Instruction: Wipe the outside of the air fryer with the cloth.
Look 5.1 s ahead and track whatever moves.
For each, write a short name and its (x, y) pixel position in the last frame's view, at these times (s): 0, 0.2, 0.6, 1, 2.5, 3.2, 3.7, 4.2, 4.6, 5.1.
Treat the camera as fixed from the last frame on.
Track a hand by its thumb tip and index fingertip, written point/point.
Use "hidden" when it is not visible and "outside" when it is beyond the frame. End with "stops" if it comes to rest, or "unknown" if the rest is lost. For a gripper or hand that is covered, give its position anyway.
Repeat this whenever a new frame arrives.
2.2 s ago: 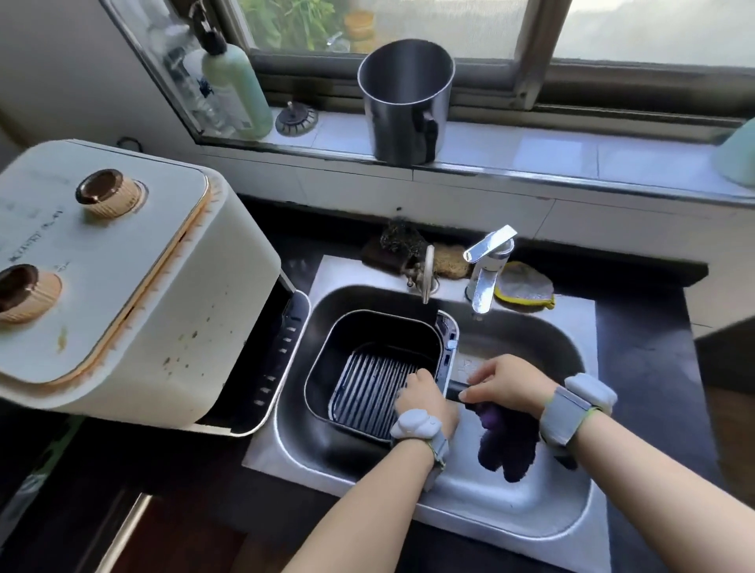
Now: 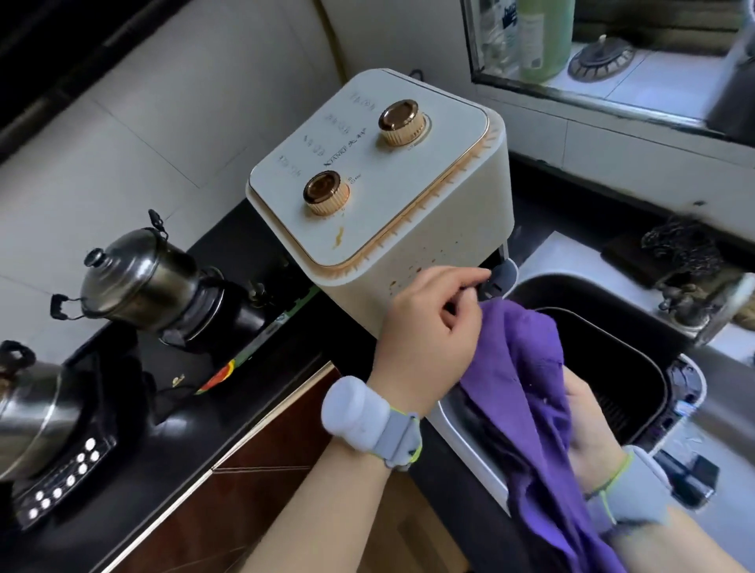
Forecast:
purple cloth: hidden (474, 305) (419, 195) (379, 210) (407, 188) (290, 163) (283, 147) (311, 219) (342, 198) (283, 167)
white air fryer: (389, 201) (389, 201) (386, 201) (393, 201) (394, 204) (453, 185) (464, 201) (455, 213) (433, 230) (451, 195)
left hand: (464, 290)/(485, 272) (348, 283)/(368, 260) (271, 223)/(272, 192) (270, 220)/(274, 190) (283, 219)/(277, 186) (264, 176)/(275, 168) (274, 180)/(278, 156) (272, 174)/(280, 157) (261, 168)/(281, 162) (257, 168)/(277, 159)

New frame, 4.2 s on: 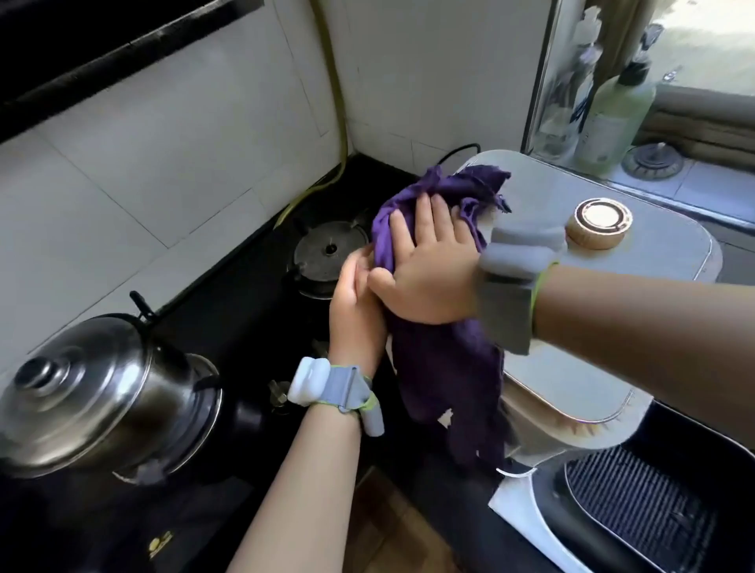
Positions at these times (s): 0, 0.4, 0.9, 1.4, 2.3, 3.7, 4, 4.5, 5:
purple cloth: (439, 325) (443, 288) (436, 269) (630, 340) (654, 367) (702, 438) (685, 436) (668, 477) (586, 473)
white air fryer: (566, 307) (538, 324) (558, 288) (510, 296) (531, 277) (525, 292) (589, 312) (573, 303) (536, 296)
left hand: (376, 264)/(386, 243) (362, 256)/(389, 250) (355, 255)/(371, 243) (365, 256)/(384, 234) (477, 225)/(455, 189) (475, 219)/(461, 195) (687, 314)/(706, 277) (655, 300)/(680, 249) (645, 292)/(668, 243)
right hand: (373, 263)/(398, 201) (433, 189)/(488, 139) (439, 346)/(437, 277) (685, 344)/(647, 313) (594, 384)/(577, 371) (649, 440)/(670, 394) (623, 447)/(660, 407) (586, 473)/(611, 430) (550, 447)/(573, 429)

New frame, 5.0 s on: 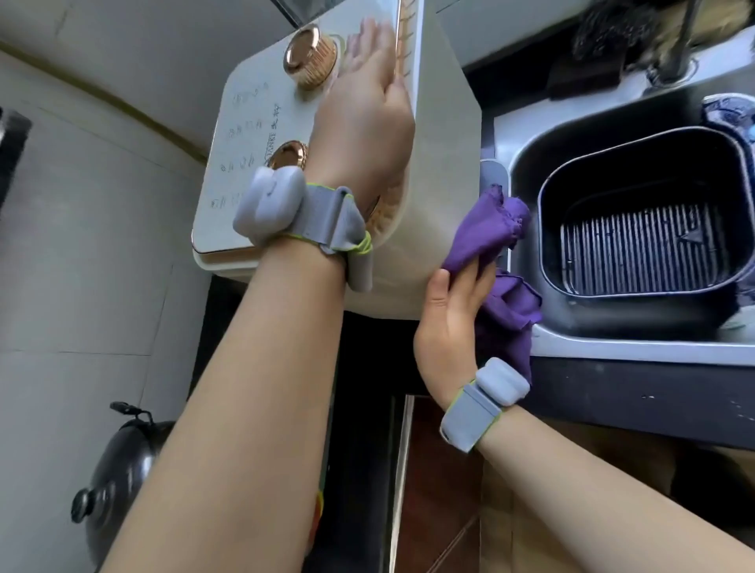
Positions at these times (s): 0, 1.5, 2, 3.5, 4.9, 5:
purple cloth: (495, 266) (497, 113) (450, 25) outside (486, 172) (527, 181)
white air fryer: (348, 160) (344, 154) (353, 182) (332, 220) (356, 167) (348, 165)
left hand: (380, 77)/(373, 18) (402, 80)/(383, 11) (425, 162)/(394, 42) (217, 233)/(240, 228) (258, 92)/(257, 64) (307, 17)/outside
right hand: (439, 270)/(473, 240) (448, 116)/(449, 89) (450, 38)/(437, 69) (311, 17)/(342, 40) (469, 128)/(454, 134) (504, 87)/(475, 85)

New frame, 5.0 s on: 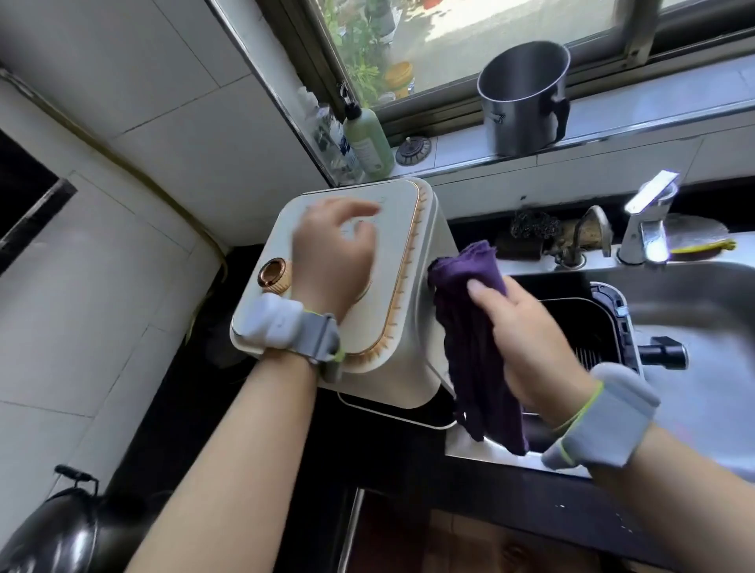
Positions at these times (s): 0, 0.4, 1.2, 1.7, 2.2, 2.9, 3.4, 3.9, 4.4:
purple cloth: (472, 337) (575, 234) (536, 314) (496, 298) (451, 301) (448, 309) (451, 275) (454, 297) (450, 301)
white air fryer: (354, 295) (354, 295) (354, 295) (361, 296) (351, 286) (344, 283) stops
left hand: (358, 223)/(377, 200) (561, 287)/(501, 223) (535, 310)/(512, 302) (409, 223)/(421, 198) (421, 227)/(402, 181) (404, 198)/(399, 167) (402, 201)/(395, 165) (396, 199)/(389, 165) (396, 196)/(388, 162)
right hand: (462, 282)/(447, 279) (575, 206)/(540, 213) (551, 355)/(538, 315) (484, 283)/(504, 313) (428, 305)/(443, 268) (450, 298)/(459, 275) (453, 273)/(454, 255) (456, 289)/(459, 277) (448, 289)/(461, 274)

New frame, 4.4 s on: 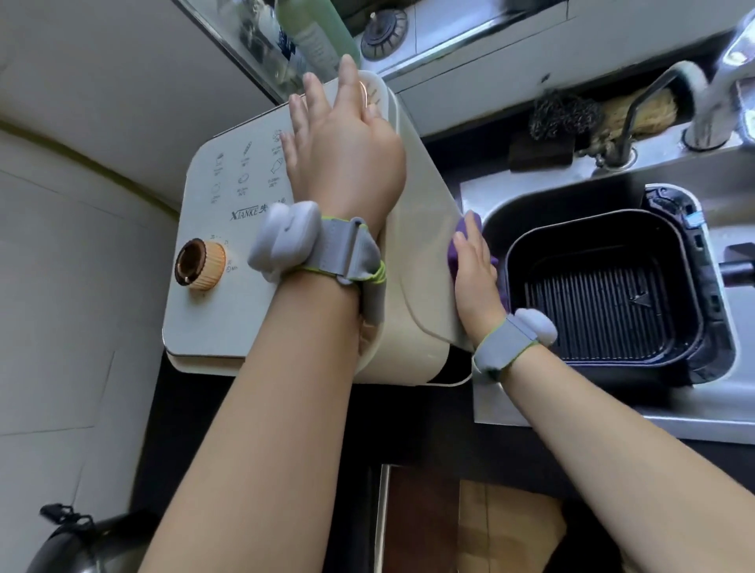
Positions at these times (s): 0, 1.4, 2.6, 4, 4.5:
purple cloth: (460, 248) (422, 186) (445, 191) (348, 206) (344, 176)
white air fryer: (313, 242) (313, 263) (319, 287) (354, 336) (351, 358)
left hand: (358, 108)/(337, 52) (360, 106)/(338, 52) (414, 198)/(366, 74) (300, 145)/(311, 166) (267, 152)/(236, 161)
right hand: (457, 234)/(470, 208) (404, 198)/(427, 104) (431, 122)/(410, 156) (328, 194)/(301, 189) (306, 144)/(278, 155)

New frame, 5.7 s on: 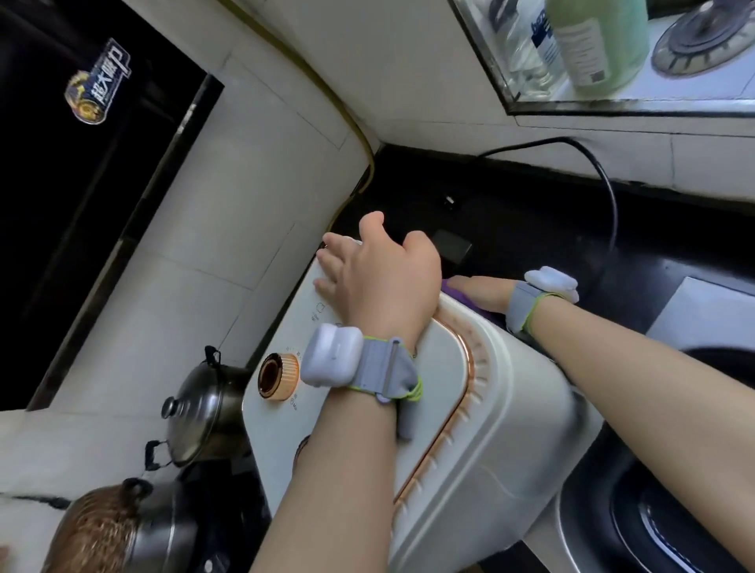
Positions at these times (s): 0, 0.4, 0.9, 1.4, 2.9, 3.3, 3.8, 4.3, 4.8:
purple cloth: (462, 298) (516, 329) (480, 320) (588, 434) (502, 391) (543, 258) (604, 460) (571, 247) (580, 242)
white air fryer: (413, 413) (411, 418) (404, 410) (393, 417) (388, 404) (439, 390) (425, 389) (427, 365) (434, 355)
left hand: (399, 242)/(375, 212) (398, 240)/(375, 212) (400, 243)/(377, 223) (395, 248)/(370, 230) (317, 298)/(321, 299) (332, 306)/(335, 317) (323, 261)/(330, 247) (324, 265)/(325, 282) (391, 259)/(398, 212)
right hand: (442, 287)/(441, 305) (520, 326)/(523, 345) (475, 276)/(451, 302) (605, 398)/(601, 406) (415, 372)/(477, 370) (459, 277)/(505, 250) (519, 438)/(609, 393) (524, 255)/(581, 206) (467, 243)/(505, 210)

